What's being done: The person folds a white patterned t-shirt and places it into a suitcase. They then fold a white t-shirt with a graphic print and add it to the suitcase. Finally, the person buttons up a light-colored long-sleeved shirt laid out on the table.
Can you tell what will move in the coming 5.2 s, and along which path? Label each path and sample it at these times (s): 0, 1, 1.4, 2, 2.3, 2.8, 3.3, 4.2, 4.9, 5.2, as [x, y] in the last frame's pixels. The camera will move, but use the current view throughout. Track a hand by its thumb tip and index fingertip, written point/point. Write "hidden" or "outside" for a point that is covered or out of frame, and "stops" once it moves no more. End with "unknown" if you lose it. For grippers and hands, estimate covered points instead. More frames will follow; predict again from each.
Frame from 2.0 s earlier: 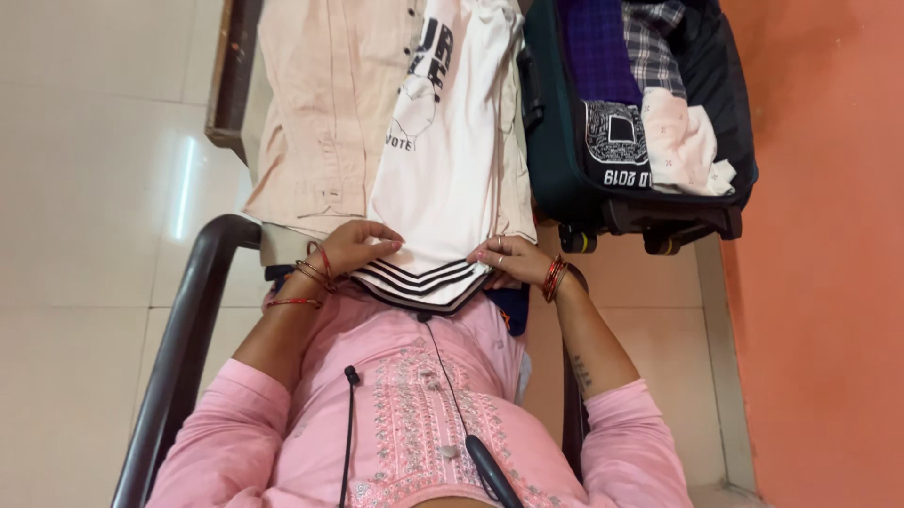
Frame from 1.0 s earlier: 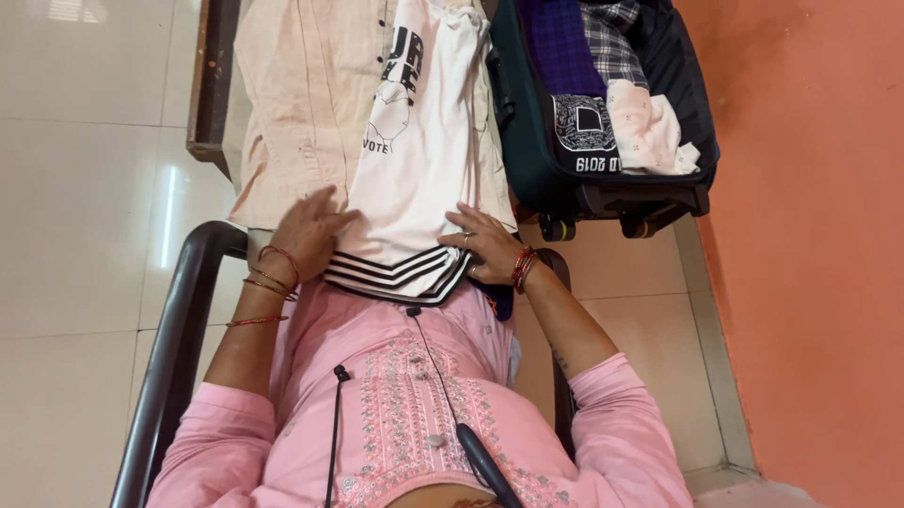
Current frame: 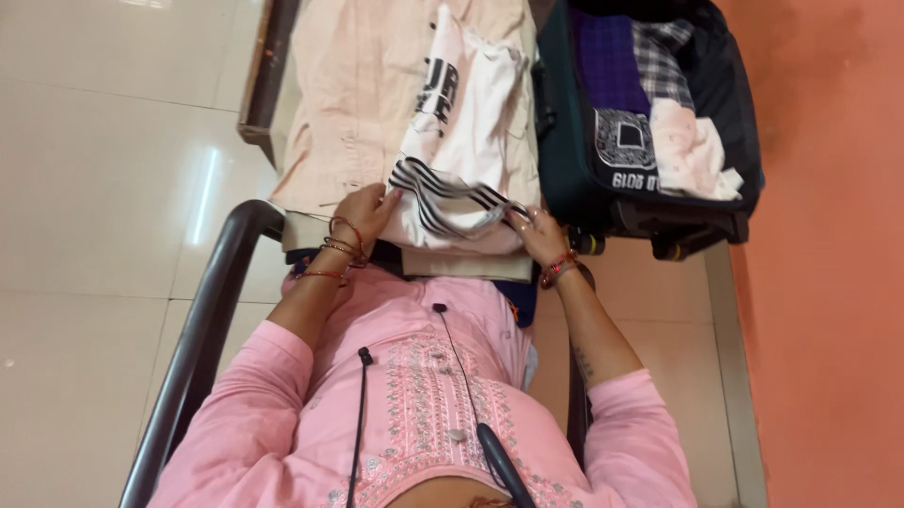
white graphic t-shirt with striped hem: [459, 148] [456, 157] [455, 157] [452, 151] [456, 143] [451, 142] [446, 148] [448, 170] [452, 170] [450, 162]
left hand: [397, 194]/[383, 203] [387, 170]/[373, 169] [386, 171]/[380, 150] [428, 242]/[421, 183] [396, 213]/[406, 183] [365, 208]/[382, 184] [360, 223]/[379, 212] [372, 207]/[381, 194] [399, 196]/[385, 148] [395, 187]/[390, 148]
right hand: [512, 217]/[512, 214] [505, 215]/[512, 203] [505, 216]/[513, 187] [462, 255]/[464, 209] [471, 243]/[465, 210] [469, 244]/[468, 206] [494, 241]/[486, 229] [506, 245]/[501, 233] [515, 215]/[534, 173] [508, 215]/[534, 186]

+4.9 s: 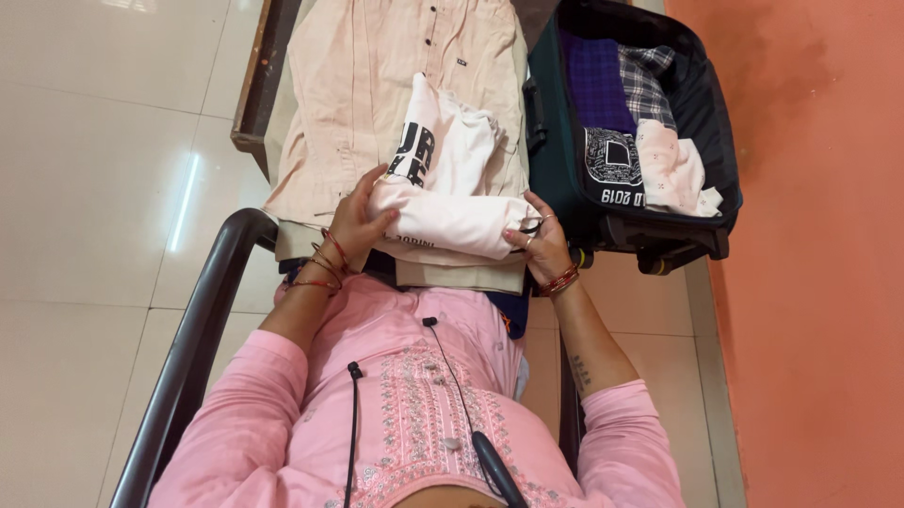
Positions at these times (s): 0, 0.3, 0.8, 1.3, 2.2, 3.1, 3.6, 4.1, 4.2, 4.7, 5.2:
white graphic t-shirt with striped hem: [449, 188] [447, 181] [446, 176] [445, 181] [434, 188] [423, 180] [427, 174] [430, 184] [435, 181] [431, 186] [427, 185]
left hand: [398, 212]/[385, 165] [394, 203]/[390, 166] [399, 209]/[383, 152] [416, 227]/[401, 170] [388, 240]/[388, 232] [394, 178]/[354, 128] [402, 167]/[367, 139] [399, 169]/[381, 126] [422, 167]/[408, 129] [411, 174]/[388, 148] [390, 160]/[381, 144]
right hand: [509, 233]/[528, 193] [502, 233]/[527, 205] [499, 234]/[504, 196] [473, 240]/[488, 200] [481, 243]/[462, 220] [471, 205]/[482, 173] [485, 207]/[493, 175] [468, 205]/[466, 166] [449, 216]/[444, 180] [443, 229]/[470, 190] [421, 207]/[442, 160]

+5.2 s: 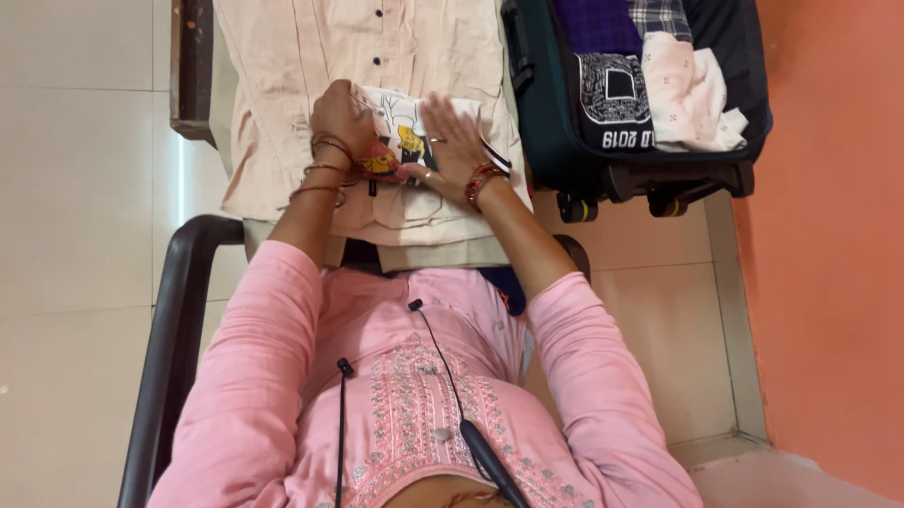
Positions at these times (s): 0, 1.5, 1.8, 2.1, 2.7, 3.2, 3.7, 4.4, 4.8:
white graphic t-shirt with striped hem: [411, 137] [415, 125] [420, 117] [429, 107] [444, 33] outside [710, 11] outside outside
left hand: [364, 110]/[351, 91] [370, 109]/[336, 106] [390, 147]/[343, 143] [389, 110]/[381, 111] [431, 82]/[440, 76] outside outside [623, 86]/[596, 65] [616, 91]/[590, 70]
right hand: [406, 168]/[424, 106] [428, 135]/[462, 92] [430, 133]/[458, 88] [411, 190]/[422, 113] [446, 109]/[447, 74] [670, 10]/[661, 3] [721, 24]/[741, 18] [630, 12]/outside [611, 13]/outside

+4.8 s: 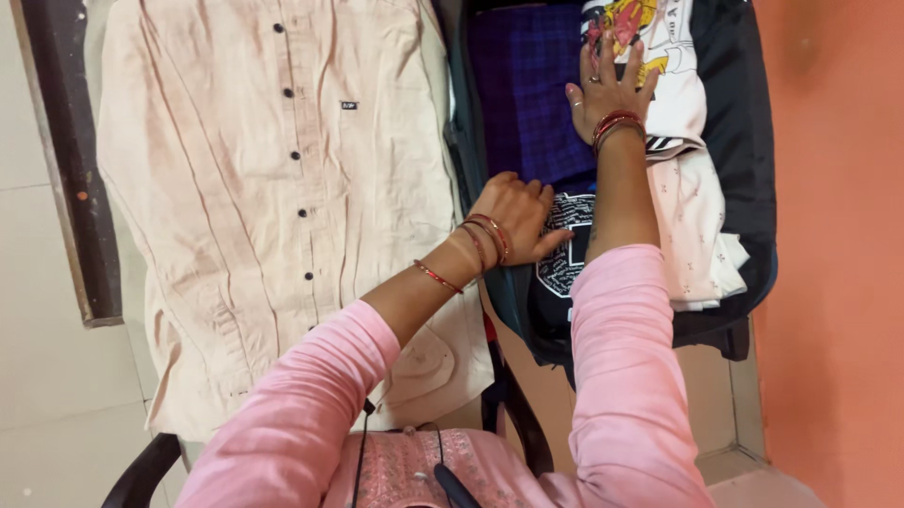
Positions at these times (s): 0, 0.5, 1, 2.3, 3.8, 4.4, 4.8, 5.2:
white graphic t-shirt with striped hem: [650, 71] [621, 69] [620, 73] [651, 165] stops
pale peach long-sleeved button shirt: [294, 198] [294, 198] [294, 198] [294, 198] [294, 198] [315, 201] [317, 192] [316, 192]
left hand: [570, 235]/[540, 195] [548, 235]/[539, 199] [376, 265]/[315, 210] [353, 393]/[287, 321] [350, 369]/[335, 334] [353, 372]/[337, 339] [392, 373]/[395, 350] [383, 376]/[388, 357]
right hand: [571, 87]/[587, 46] [547, 145]/[591, 75] [538, 148]/[607, 69] [361, 355]/[367, 295] [366, 390]/[360, 370] [378, 377]/[383, 360] [390, 368]/[397, 357] [380, 383]/[391, 361]

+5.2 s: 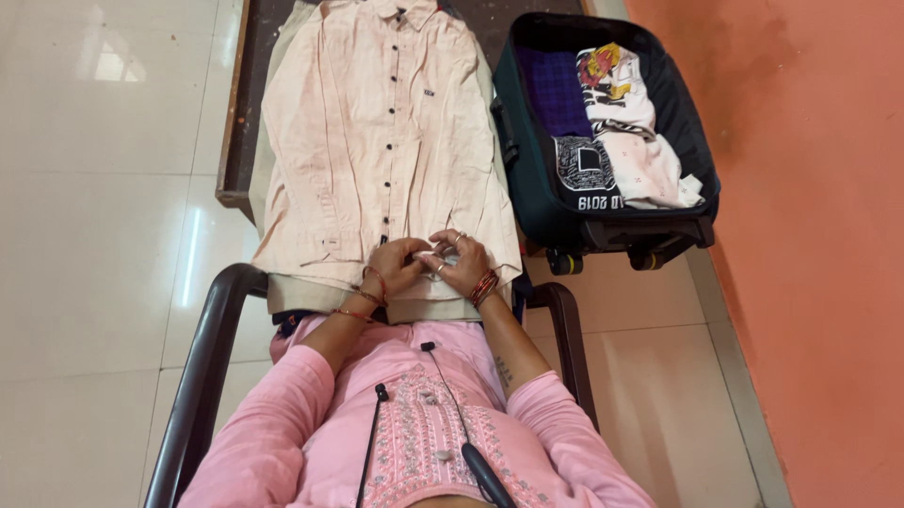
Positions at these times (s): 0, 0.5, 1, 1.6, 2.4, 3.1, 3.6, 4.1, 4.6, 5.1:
pale peach long-sleeved button shirt: [384, 150] [385, 150] [384, 148] [381, 163] [379, 163] [380, 152] [379, 152] [380, 159] [378, 170] [379, 170]
left hand: [424, 260]/[429, 249] [431, 261]/[429, 253] [429, 258]/[428, 255] [410, 240]/[411, 238] [429, 260]/[421, 259] [432, 236]/[422, 235] [433, 247]/[429, 243] [433, 252]/[429, 246] [428, 255]/[424, 246] [428, 254]/[423, 251]
right hand: [424, 257]/[434, 241] [435, 249]/[433, 239] [435, 249]/[433, 238] [446, 182]/[461, 126] [469, 244]/[467, 218] [447, 259]/[432, 225] [446, 256]/[446, 220] [442, 257]/[445, 219] [442, 261]/[429, 231] [445, 262]/[430, 229]

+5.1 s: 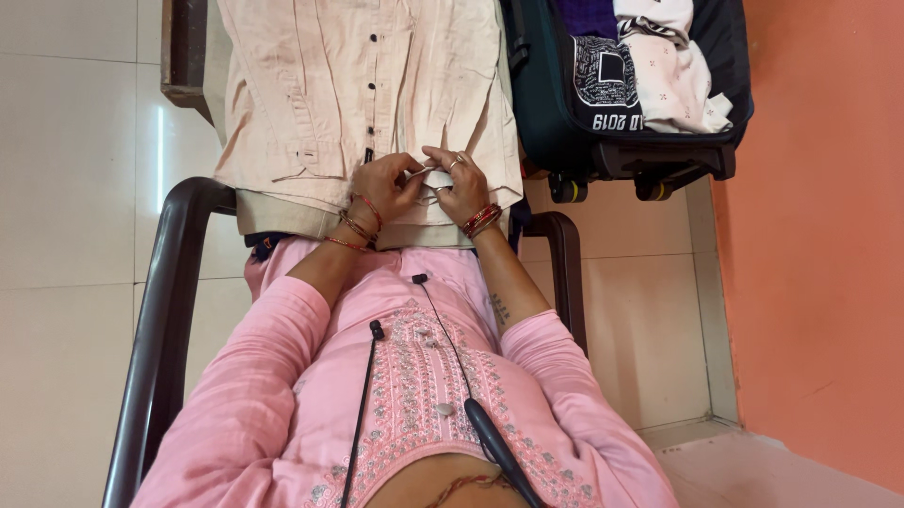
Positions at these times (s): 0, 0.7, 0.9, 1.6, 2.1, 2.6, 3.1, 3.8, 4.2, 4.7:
pale peach long-sleeved button shirt: [367, 68] [360, 74] [359, 71] [364, 54] [366, 41] [362, 46] [358, 44] [363, 42] [365, 48] [370, 46]
left hand: [422, 176]/[417, 172] [376, 157]/[376, 141] [304, 149]/[303, 147] [303, 149]/[299, 148] [313, 153]/[303, 156] [319, 147]/[310, 150] [317, 152]/[309, 155] [317, 154]/[310, 153] [317, 149]/[312, 156] [322, 151]/[318, 154]
right hand: [441, 185]/[426, 147] [428, 185]/[421, 159] [402, 194]/[412, 146] [328, 151]/[318, 129] [324, 162]/[311, 106] [324, 149]/[323, 117] [323, 150]/[318, 133] [333, 145]/[328, 142] [330, 151]/[325, 141] [331, 152]/[333, 135]

